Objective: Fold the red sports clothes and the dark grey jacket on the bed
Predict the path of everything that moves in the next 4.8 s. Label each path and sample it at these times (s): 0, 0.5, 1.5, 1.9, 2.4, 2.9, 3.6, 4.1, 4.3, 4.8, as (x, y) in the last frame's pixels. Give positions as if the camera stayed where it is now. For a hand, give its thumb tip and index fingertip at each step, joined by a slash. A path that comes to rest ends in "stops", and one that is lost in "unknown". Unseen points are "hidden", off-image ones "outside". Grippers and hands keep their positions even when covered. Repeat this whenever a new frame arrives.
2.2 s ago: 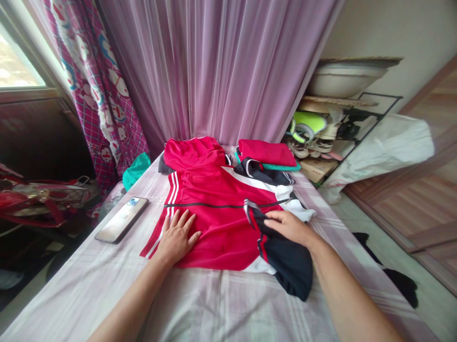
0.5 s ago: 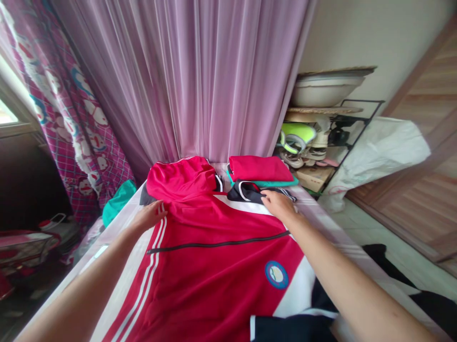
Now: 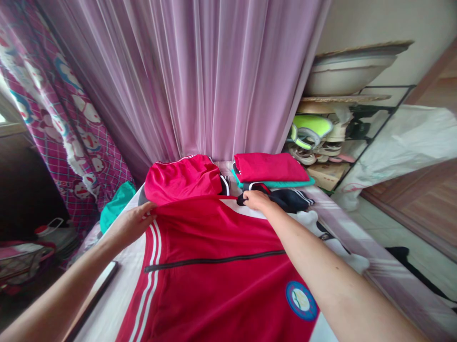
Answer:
red, white and navy track jacket: (228, 271) (226, 266) (225, 265) (210, 264) (204, 265) (221, 264) (225, 261) (229, 265) (228, 262) (231, 266)
left hand: (153, 215)/(157, 209) (159, 213)/(161, 202) (189, 233)/(189, 221) (188, 233)/(189, 222) (189, 233)/(190, 222) (175, 225)/(175, 215) (159, 225)/(158, 220) (168, 226)/(160, 224) (169, 226)/(159, 224) (164, 222)/(159, 227)
right hand: (244, 202)/(243, 200) (245, 201)/(250, 186) (205, 182)/(212, 166) (205, 194)/(202, 184) (203, 188)/(202, 173) (216, 203)/(218, 201) (265, 204)/(264, 200) (300, 220)/(315, 218) (298, 219)/(313, 219) (307, 221)/(309, 219)

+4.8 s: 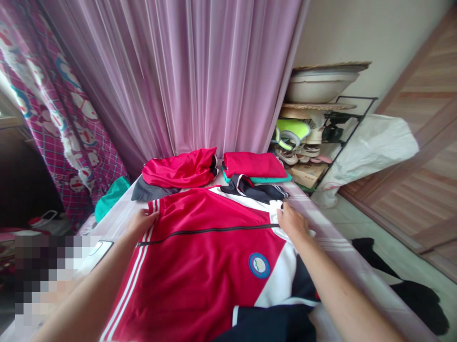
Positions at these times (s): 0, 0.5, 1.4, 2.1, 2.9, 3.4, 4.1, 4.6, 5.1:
red, white and navy track jacket: (214, 247) (215, 246) (214, 247) (212, 249) (210, 248) (215, 247) (220, 251) (220, 256) (223, 254)
left hand: (157, 210)/(152, 215) (151, 211)/(146, 213) (153, 216)/(146, 209) (153, 216)/(145, 206) (158, 207)/(156, 199) (174, 216)/(173, 205) (158, 256)/(160, 237) (155, 258)/(157, 244) (136, 269)/(132, 268)
right hand: (280, 209)/(283, 208) (261, 193)/(264, 187) unknown

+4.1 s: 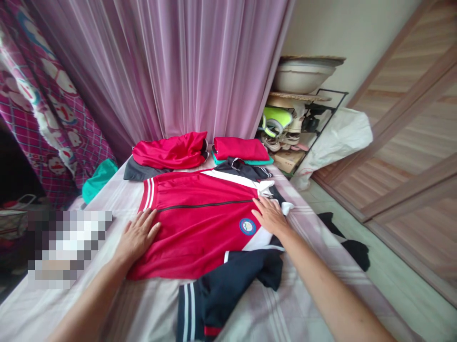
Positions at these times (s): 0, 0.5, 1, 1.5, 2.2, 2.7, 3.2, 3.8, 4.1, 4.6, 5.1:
left hand: (155, 226)/(156, 212) (153, 226)/(153, 216) (136, 235)/(131, 236) (132, 238)/(127, 240) (141, 246)/(146, 242) (141, 245)/(146, 242) (143, 251)/(143, 251) (138, 285)/(146, 253) (132, 274)/(141, 263) (124, 233)/(124, 234) (128, 233)/(120, 223)
right hand: (254, 209)/(252, 199) (279, 226)/(275, 228) (285, 223)/(286, 224) (290, 224)/(291, 223) (247, 267)/(241, 262) (249, 205)/(245, 206) (260, 205)/(260, 207) (280, 213)/(281, 214) (279, 213)/(278, 210) (281, 202)/(279, 201) (274, 206)/(276, 206)

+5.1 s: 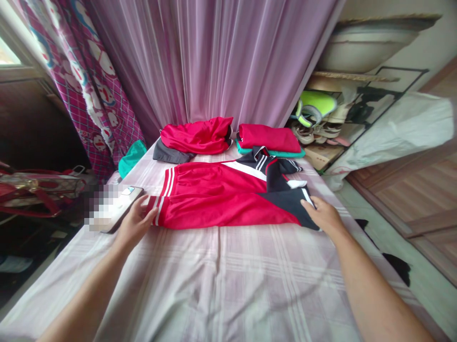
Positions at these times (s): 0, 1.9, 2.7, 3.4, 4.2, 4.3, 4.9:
left hand: (157, 205)/(149, 195) (182, 210)/(180, 201) (177, 206)/(180, 200) (176, 201)/(172, 208) unknown
right hand: (301, 200)/(302, 201) (293, 153)/(294, 146) (262, 195)/(258, 189) (256, 199)/(258, 203) (272, 208)/(269, 204) stops

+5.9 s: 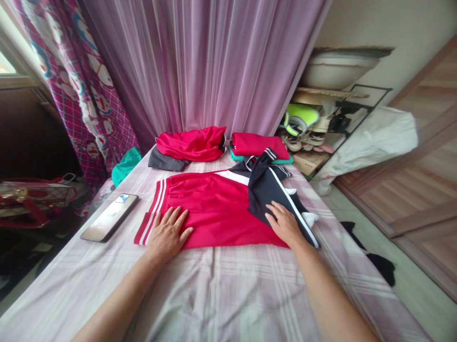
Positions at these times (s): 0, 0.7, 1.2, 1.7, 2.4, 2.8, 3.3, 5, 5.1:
red, white and navy track jacket: (225, 209) (222, 210) (224, 211) (224, 209) (229, 209) (230, 210) (233, 213) stops
left hand: (191, 227)/(188, 211) (190, 227)/(188, 211) (192, 229)/(189, 212) (190, 220)/(189, 204) (199, 190)/(197, 181) (168, 216)/(157, 200) (171, 199)/(175, 198) (172, 221)/(159, 216) unknown
right hand: (269, 214)/(266, 206) (281, 196)/(276, 193) (272, 171)/(272, 174) (232, 227)/(224, 223) (280, 231)/(264, 221) (278, 231)/(263, 223) (283, 231)/(274, 228) (301, 224)/(308, 213) (301, 221)/(307, 210)

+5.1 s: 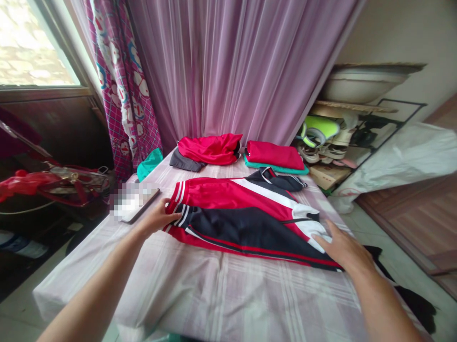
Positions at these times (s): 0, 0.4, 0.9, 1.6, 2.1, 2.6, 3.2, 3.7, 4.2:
red, white and navy track jacket: (243, 219) (240, 216) (231, 217) (229, 213) (233, 217) (238, 214) (235, 219) (238, 223) (238, 224)
right hand: (313, 231)/(320, 221) (280, 191)/(278, 186) (244, 179)/(243, 176) (237, 181)/(235, 177) (279, 185)/(278, 178) (289, 162)/(287, 164) (291, 233)/(300, 238) (277, 205)/(279, 213) (281, 200)/(282, 195)

